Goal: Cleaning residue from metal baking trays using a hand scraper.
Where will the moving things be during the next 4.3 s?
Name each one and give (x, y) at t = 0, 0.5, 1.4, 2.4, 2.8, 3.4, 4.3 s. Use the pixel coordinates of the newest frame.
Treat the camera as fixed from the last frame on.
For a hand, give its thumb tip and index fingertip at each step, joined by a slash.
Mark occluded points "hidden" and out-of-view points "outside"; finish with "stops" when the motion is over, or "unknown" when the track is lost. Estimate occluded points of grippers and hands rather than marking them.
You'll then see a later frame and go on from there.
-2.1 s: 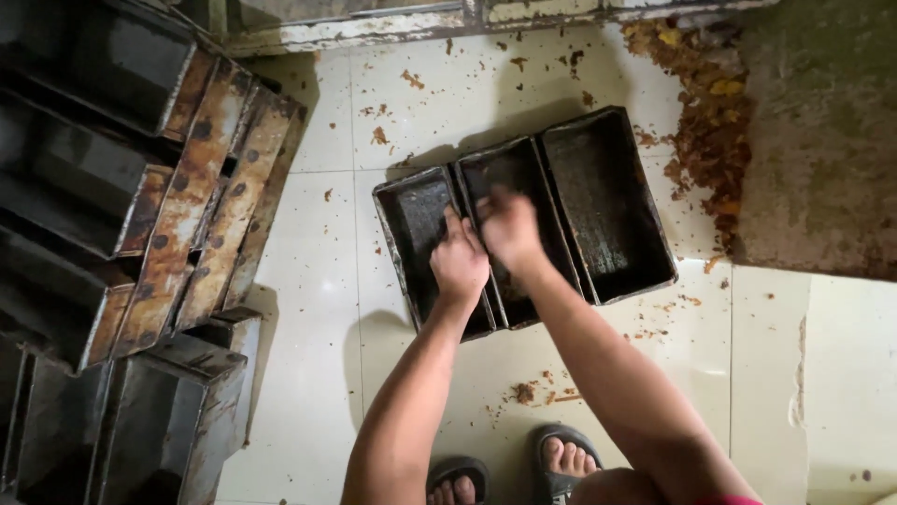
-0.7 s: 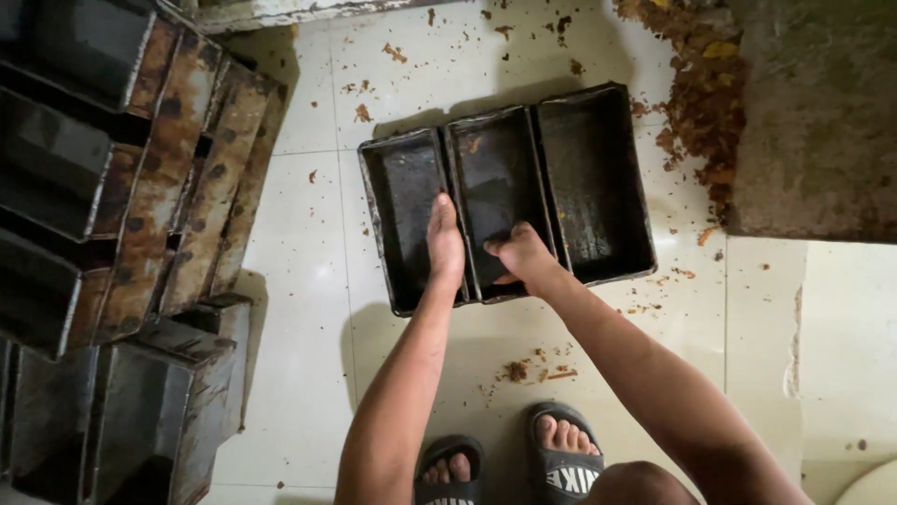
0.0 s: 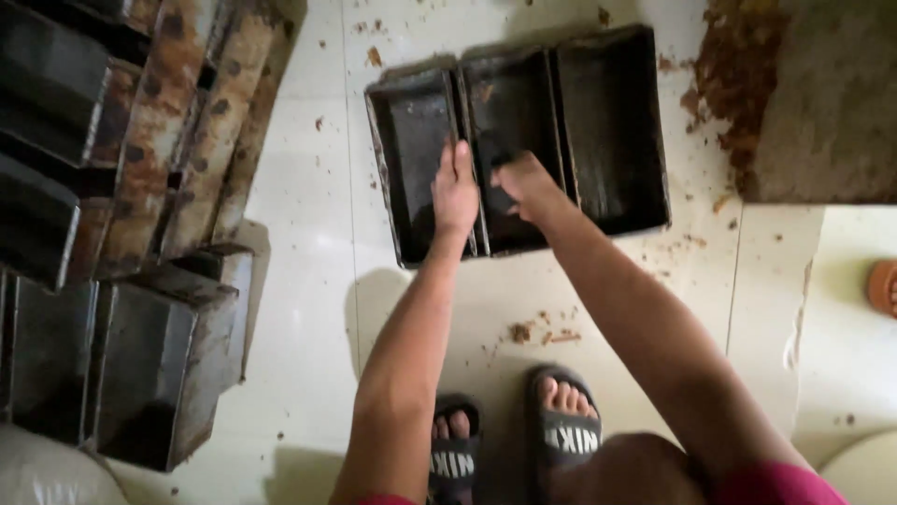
dark three-compartment loaf pan: (516, 149) (513, 149) (511, 146) (514, 153) (513, 151) (501, 137) (494, 134)
flat dark hand scraper: (496, 157) (497, 172) (496, 176) (494, 146) (498, 167) (492, 162) (466, 94)
left hand: (464, 141)/(453, 135) (459, 137)/(450, 134) (459, 152)/(439, 129) (458, 171)/(443, 154) (458, 169)/(445, 156) (458, 167)/(442, 153) (455, 162)/(443, 164)
right hand: (482, 174)/(498, 170) (500, 196)/(491, 198) (545, 117)/(488, 147) (511, 164)/(510, 164) (491, 191)/(505, 192) (495, 193)/(497, 193) (472, 110)/(474, 116)

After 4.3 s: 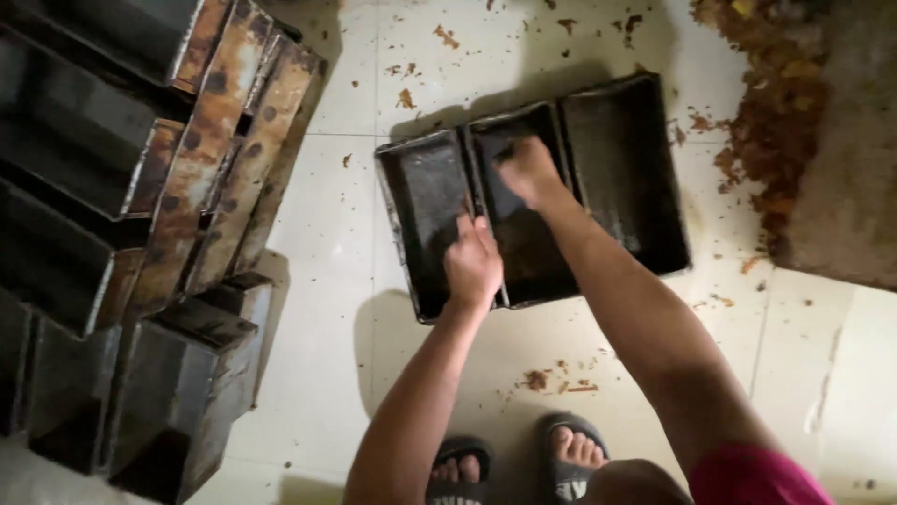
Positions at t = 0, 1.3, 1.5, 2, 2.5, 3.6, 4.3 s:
dark three-compartment loaf pan: (530, 201) (497, 246) (492, 243) (477, 241) (471, 241) (461, 234) (456, 236)
flat dark hand scraper: (499, 149) (564, 288) (554, 265) (548, 243) (543, 200) (529, 194) (534, 256)
left hand: (488, 225)/(475, 223) (529, 245)/(531, 243) (533, 243)/(538, 243) (521, 235)/(522, 236) (514, 240)/(511, 249) (510, 236)/(506, 247) (498, 230)/(500, 236)
right hand: (505, 165)/(506, 169) (561, 291)/(559, 298) (548, 268)/(551, 274) (538, 254)/(548, 247) (530, 209)/(533, 206) (531, 203)/(533, 204) (526, 267)/(536, 262)

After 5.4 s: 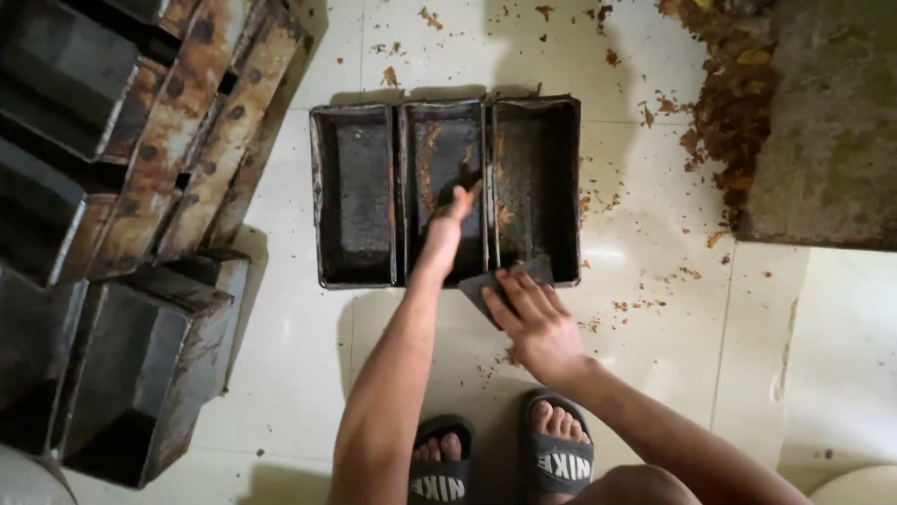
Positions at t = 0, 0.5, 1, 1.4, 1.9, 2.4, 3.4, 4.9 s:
dark three-compartment loaf pan: (446, 192) (443, 197) (444, 200) (439, 198) (443, 199) (441, 192) (439, 205) (434, 212)
flat dark hand scraper: (502, 285) (494, 258) (502, 263) (553, 96) (516, 213) (517, 211) (511, 213) (531, 219)
left hand: (467, 184)/(482, 186) (436, 185)/(481, 180) (418, 193)/(478, 188) (458, 190)/(479, 187) (478, 197)/(476, 196) (481, 198)/(479, 198) (480, 198)/(472, 185) (480, 204)/(458, 178)
right hand: (507, 300)/(487, 283) (492, 276)/(475, 256) (493, 285)/(477, 265) (584, 149)/(530, 92) (501, 219)/(506, 212) (499, 225)/(504, 219) (497, 210)/(504, 204) (529, 238)/(540, 219)

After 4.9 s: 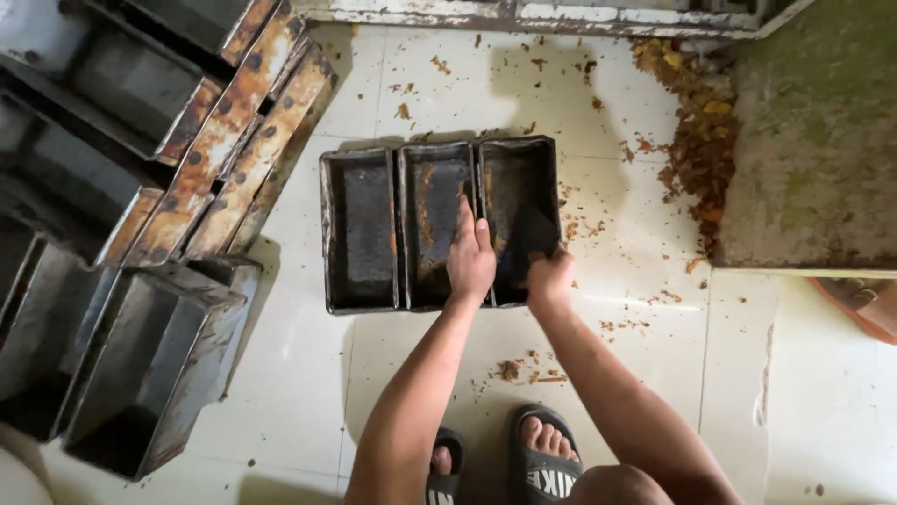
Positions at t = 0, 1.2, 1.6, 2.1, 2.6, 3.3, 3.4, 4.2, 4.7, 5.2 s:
dark three-compartment loaf pan: (442, 224) (448, 222) (443, 231) (441, 231) (440, 240) (436, 231) (438, 220) (596, 203) (606, 196) (590, 190)
flat dark hand scraper: (530, 238) (535, 178) (499, 198) (501, 187) (504, 192) (560, 241) (585, 254) (593, 254) (541, 234) (495, 215)
left hand: (482, 218)/(464, 196) (486, 203)/(485, 215) (486, 212)/(486, 223) (483, 217)/(483, 231) (474, 215)/(473, 225) (464, 199)/(461, 212) (449, 195)/(441, 159) (531, 216)/(518, 211) (496, 162)/(466, 137) (457, 175)/(453, 160)
right hand: (527, 256)/(538, 239) (541, 194)/(551, 165) (504, 217)/(503, 218) (508, 201)/(507, 206) (493, 201)/(490, 199) (554, 246)/(556, 239) (595, 263)/(598, 259) (605, 270)/(619, 250) (539, 238)/(547, 242) (510, 229)/(512, 226)

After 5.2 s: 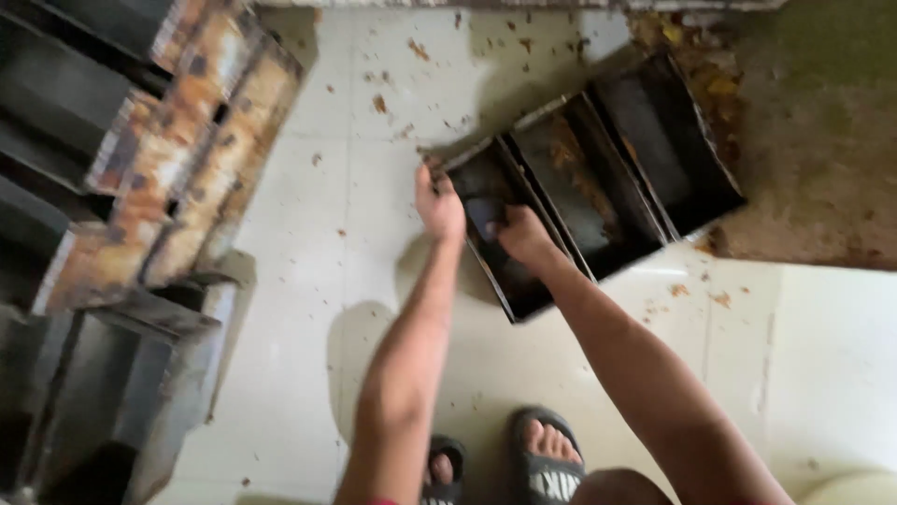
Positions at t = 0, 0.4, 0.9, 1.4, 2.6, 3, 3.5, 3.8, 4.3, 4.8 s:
flat dark hand scraper: (485, 215) (491, 202) (489, 213) (489, 195) (497, 206) (501, 197) (486, 189) (498, 206) (501, 202) (470, 204)
left hand: (443, 175)/(437, 159) (453, 182)/(434, 175) (444, 182)/(431, 173) (450, 188)/(436, 177) (446, 187)/(432, 176) (450, 190)/(430, 180) (454, 191)/(438, 178) (453, 192)/(436, 183) (452, 191)/(433, 182) (442, 193)/(431, 181)
right hand: (502, 230)/(503, 225) (514, 226)/(513, 220) (489, 226)/(490, 225) (494, 220)/(493, 224) (514, 225)/(513, 212) (515, 202)/(518, 204) (487, 204)/(488, 205) (492, 221)/(492, 232) (494, 221)/(498, 231) (468, 216)/(470, 230)

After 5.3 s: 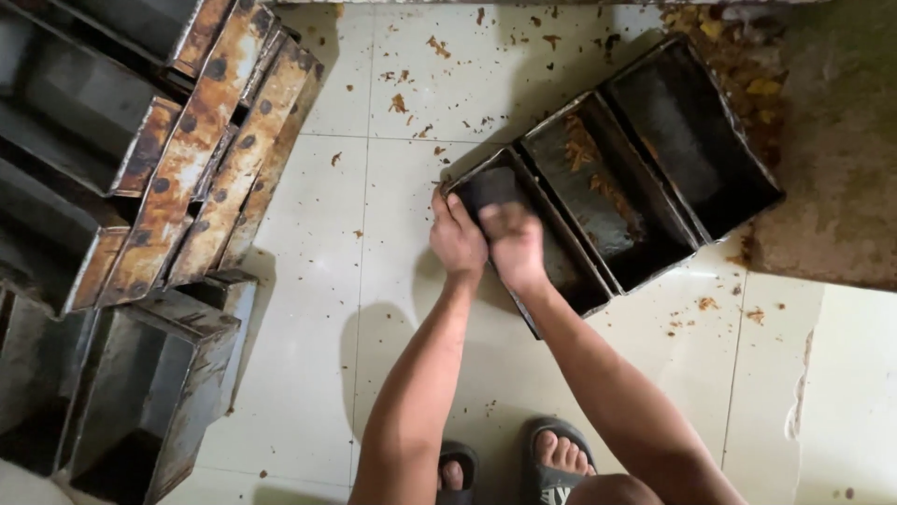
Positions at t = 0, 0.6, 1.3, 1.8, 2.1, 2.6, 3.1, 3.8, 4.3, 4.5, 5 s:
dark three-compartment loaf pan: (608, 188) (606, 185) (601, 221) (598, 235) (606, 240) (603, 239) (604, 238) (602, 255) (606, 218) (607, 218) (615, 220)
flat dark hand scraper: (492, 192) (486, 206) (481, 211) (488, 204) (491, 161) (485, 161) (490, 162) (507, 251) (490, 233) (491, 233) (463, 275)
left hand: (451, 198)/(441, 188) (474, 224)/(442, 193) (464, 226)/(452, 202) (460, 224)/(453, 202) (463, 223)/(449, 199) (465, 223)/(455, 209) (463, 220)/(454, 203) (462, 265)/(453, 249) (461, 212)/(466, 205) (466, 218)/(468, 212) (467, 232)/(474, 226)
right hand: (503, 209)/(499, 215) (501, 198)/(487, 186) (492, 201)/(481, 190) (509, 199)/(508, 199) (498, 165)/(510, 156) (500, 154)/(518, 143) (498, 176)/(515, 161) (531, 270)/(534, 274) (493, 247)/(493, 228) (493, 253)/(491, 236) (486, 301)/(469, 266)

